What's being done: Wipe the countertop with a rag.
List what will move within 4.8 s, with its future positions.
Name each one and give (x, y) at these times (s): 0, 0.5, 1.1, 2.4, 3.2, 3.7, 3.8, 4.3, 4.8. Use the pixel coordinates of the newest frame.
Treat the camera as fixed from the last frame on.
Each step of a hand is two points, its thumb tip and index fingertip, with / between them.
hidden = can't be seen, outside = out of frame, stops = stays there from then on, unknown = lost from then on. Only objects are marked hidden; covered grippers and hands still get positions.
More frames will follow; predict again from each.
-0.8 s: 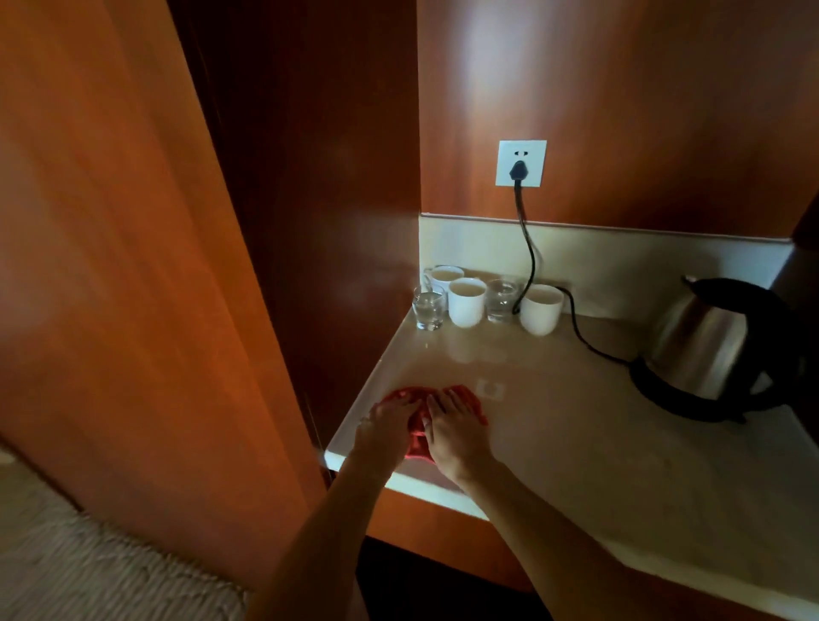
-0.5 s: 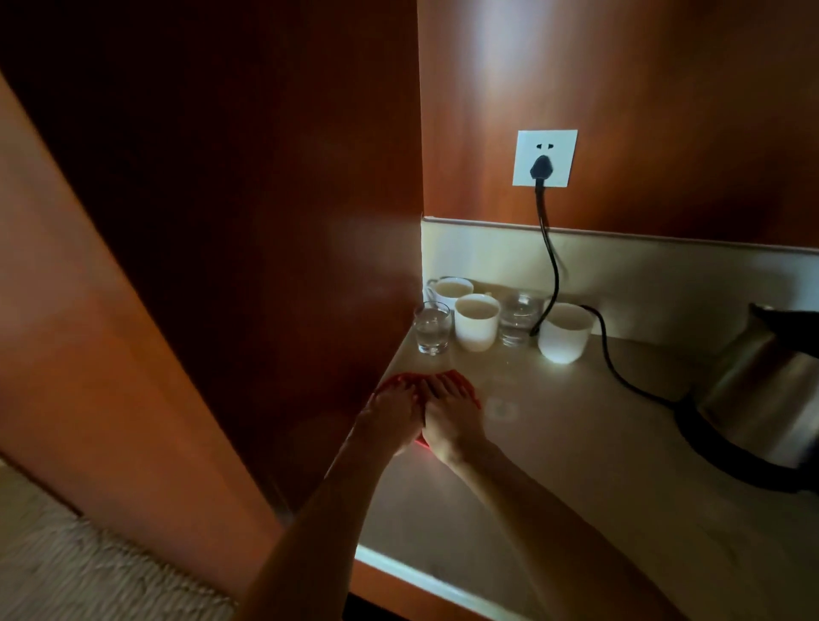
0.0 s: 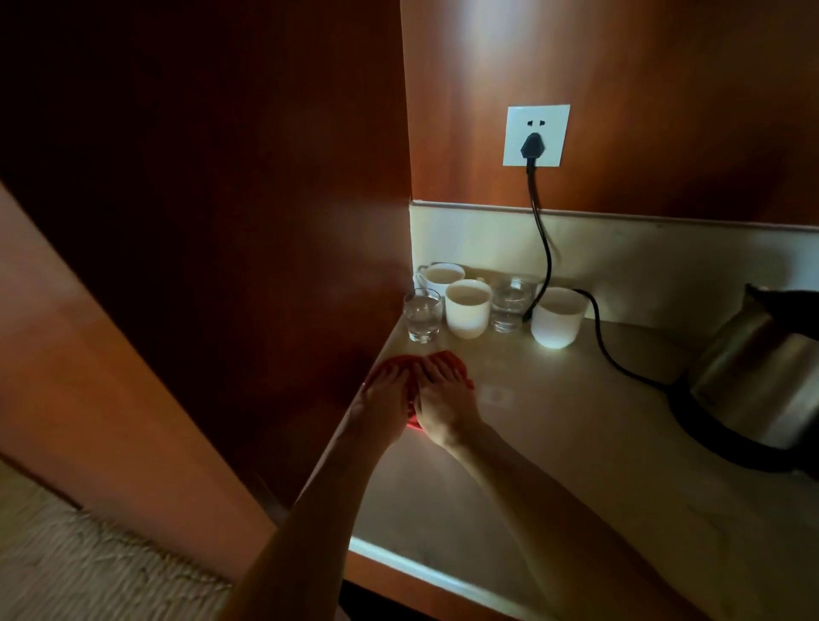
red rag: (417, 385) (427, 516) (573, 593) (561, 405) outside (595, 411) (588, 396) (578, 399) (425, 506)
left hand: (404, 386)/(401, 355) (408, 516)/(415, 471) (565, 594)/(565, 532) (559, 404)/(555, 379) outside/(727, 589) (590, 408)/(594, 376) (586, 387)/(587, 362) (582, 393)/(579, 370) (424, 500)/(427, 461)
right hand: (410, 411)/(419, 372) (426, 536)/(432, 512) (592, 611)/(587, 582) (572, 415)/(566, 406) outside/(718, 573) (604, 407)/(593, 389) (598, 401)/(588, 388) (583, 400)/(574, 373) (429, 497)/(421, 456)

